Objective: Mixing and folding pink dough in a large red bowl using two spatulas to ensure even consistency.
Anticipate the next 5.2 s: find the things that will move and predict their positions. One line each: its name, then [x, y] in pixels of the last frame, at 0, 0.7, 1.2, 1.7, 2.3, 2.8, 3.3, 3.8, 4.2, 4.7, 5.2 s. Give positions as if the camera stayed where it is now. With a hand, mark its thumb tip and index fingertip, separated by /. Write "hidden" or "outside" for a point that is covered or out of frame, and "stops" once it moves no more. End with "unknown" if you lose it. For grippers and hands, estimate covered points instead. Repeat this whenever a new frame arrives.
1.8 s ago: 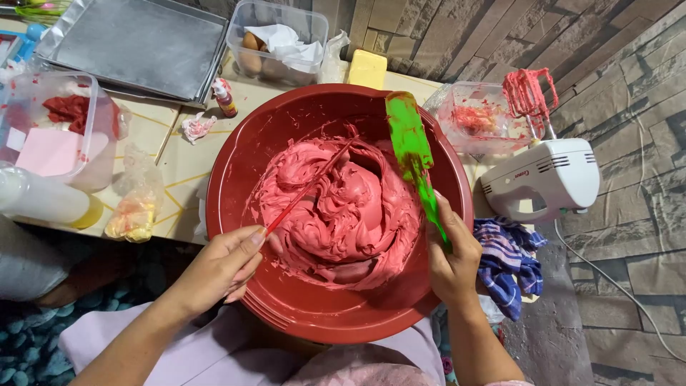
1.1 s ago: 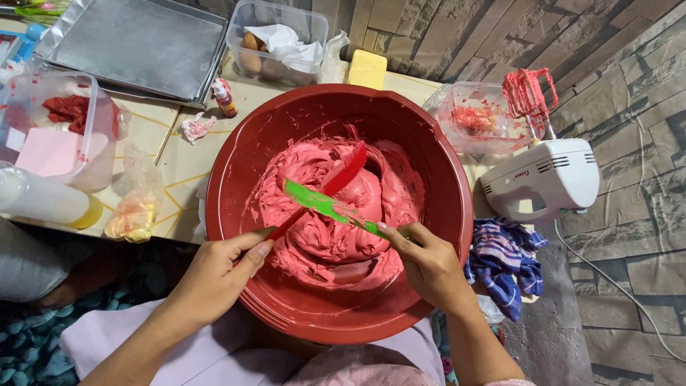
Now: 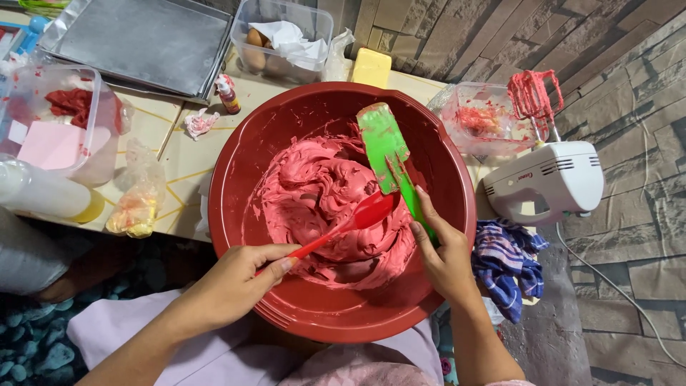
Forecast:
red spatula: [341, 227] [305, 169] [321, 177] [310, 177] [298, 177] [320, 185] [316, 182] [287, 160] [284, 164] [318, 138] [328, 114]
green spatula: [399, 172] [414, 169] [342, 215] [357, 197] [400, 169] [404, 170] [433, 175] [523, 150] [489, 127] [486, 146] [486, 146]
left hand: [292, 261]/[307, 250] [252, 222]/[262, 207] [276, 227]/[285, 227] [272, 227]/[276, 205] [258, 236]/[258, 209] [267, 236]/[288, 239] [271, 231]/[299, 234] [255, 218]/[274, 213] [271, 197]/[283, 199] [342, 184]/[342, 174] [345, 165]/[347, 164]
right hand: [413, 224]/[420, 189] [428, 225]/[435, 192] [406, 242]/[374, 230] [421, 240]/[390, 219] [427, 230]/[423, 192] [420, 225]/[429, 193] [450, 215]/[414, 203] [516, 192]/[530, 169] [503, 151]/[508, 155] [408, 169]/[422, 173] [364, 190]/[366, 143]

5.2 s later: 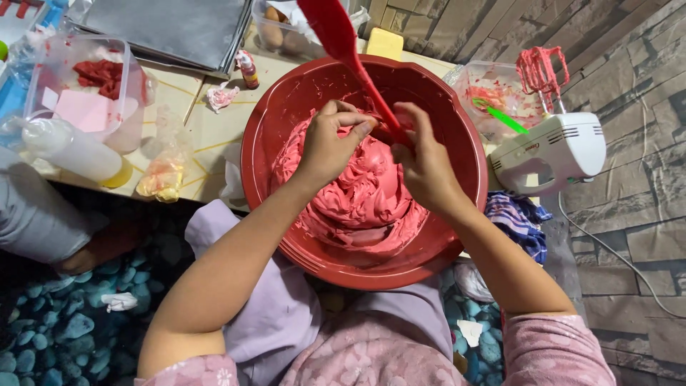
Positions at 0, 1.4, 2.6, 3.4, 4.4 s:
red spatula: [360, 73] [334, 153] [351, 141] [370, 139] [379, 184]
left hand: [372, 125]/[373, 124] [284, 94]/[271, 85] [291, 94]/[269, 84] [297, 95]/[274, 83] [308, 92]/[284, 82]
right hand: [390, 146]/[394, 101] [392, 157]/[364, 155] [384, 142]/[368, 144] [406, 148]/[382, 140] [439, 188]/[411, 188]

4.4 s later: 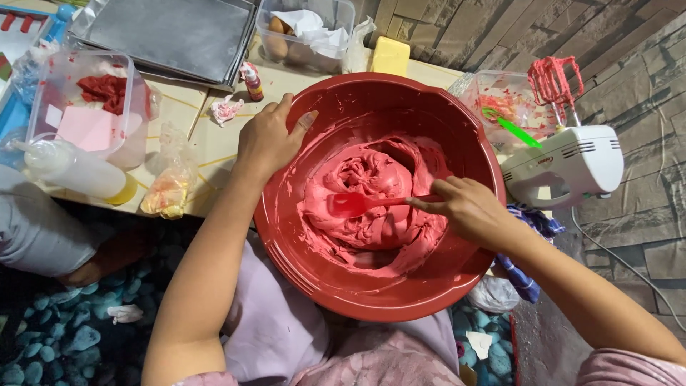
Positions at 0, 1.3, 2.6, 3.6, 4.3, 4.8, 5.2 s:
red spatula: [386, 202] [443, 139] [465, 220] [390, 223] [415, 216] [415, 188] [413, 165]
left hand: [313, 111]/[288, 99] [311, 115]/[287, 99] [299, 124]/[291, 96] [296, 123]/[289, 93] [303, 113]/[289, 99] [307, 112]/[293, 97] [309, 116]/[294, 97]
right hand: [448, 207]/[419, 206] [503, 120]/[472, 128] [519, 225]/[481, 212] [425, 222]/[454, 232] [450, 240]/[441, 219] [445, 216]/[437, 193] [449, 198]/[439, 177]

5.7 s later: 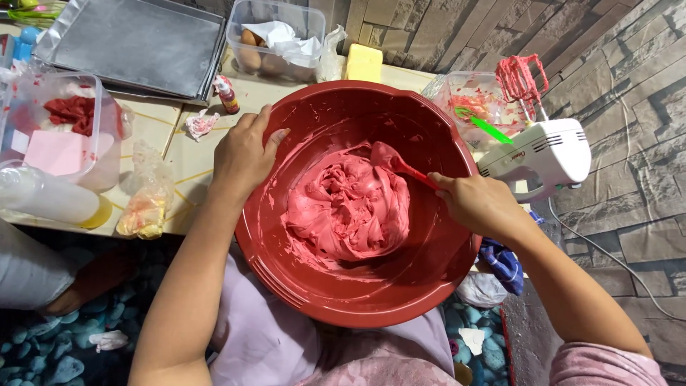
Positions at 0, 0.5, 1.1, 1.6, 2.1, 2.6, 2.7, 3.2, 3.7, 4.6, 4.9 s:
red spatula: [413, 172] [348, 165] [365, 206] [367, 162] [351, 170] [340, 170] [352, 157] [365, 134] [342, 179] [330, 182] [330, 176]
left hand: [285, 126]/[268, 109] [284, 135]/[276, 107] [287, 129]/[272, 109] [281, 127]/[253, 118] [283, 124]/[257, 117] [285, 121]/[259, 116] [284, 121]/[259, 116] [283, 118]/[258, 115] [283, 118]/[258, 115] [290, 116]/[264, 111] [301, 107]/[277, 113]
right hand: [440, 190]/[430, 178] [375, 178]/[364, 173] [407, 227]/[386, 216] [396, 179]/[384, 170] [377, 184]/[367, 179] [380, 176]/[355, 171] [392, 167]/[373, 160] [402, 149]/[391, 147] [390, 180]/[368, 181] [376, 172]/[350, 178] [376, 172]/[357, 181]

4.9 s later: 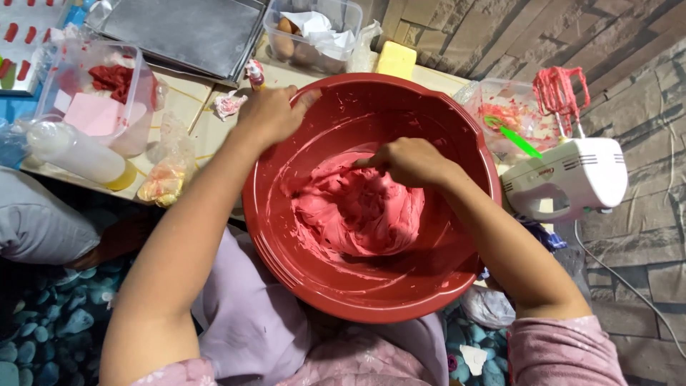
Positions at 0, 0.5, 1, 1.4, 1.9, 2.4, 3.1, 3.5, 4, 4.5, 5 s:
red spatula: [345, 168] [339, 155] [335, 163] [377, 202] [381, 158] [428, 167] [382, 222] [380, 209] [400, 192] [415, 134] [429, 145]
left hand: [324, 94]/[301, 100] [321, 77]/[295, 108] [320, 73]/[297, 105] [327, 85]/[302, 96] [327, 85]/[303, 96] [325, 84]/[303, 96] [326, 85]/[304, 96] [326, 85]/[303, 95] [325, 85]/[303, 96] [327, 88]/[301, 96] [331, 89]/[301, 95]
right hand: [392, 170]/[372, 177] [368, 135]/[341, 152] [378, 146]/[349, 157] [427, 173]/[399, 185] [425, 161]/[386, 159] [482, 181]/[456, 168] [421, 232]/[402, 220] [446, 231]/[396, 207] [461, 223]/[421, 193] [435, 132]/[438, 125] [466, 130]/[449, 132]

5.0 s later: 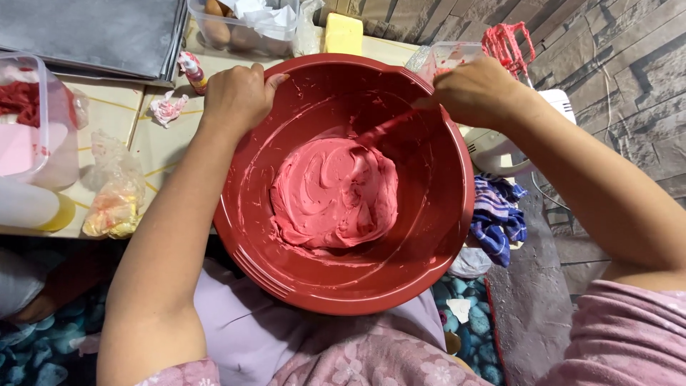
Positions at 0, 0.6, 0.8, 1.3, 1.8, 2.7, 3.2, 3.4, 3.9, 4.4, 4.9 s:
red spatula: [397, 120] [389, 121] [366, 99] [407, 137] [418, 129] [393, 97] [411, 110] [380, 98] [403, 127] [445, 139] [453, 189]
right hand: [431, 100]/[415, 104] [420, 92]/[409, 103] [404, 73]/[378, 83] [423, 124]/[459, 128] [472, 104]/[439, 116] [455, 63]/[408, 81] [471, 67]/[431, 92] [448, 61]/[393, 82] [411, 107]/[447, 107] [517, 124]/[464, 133] [490, 182]/[494, 202]

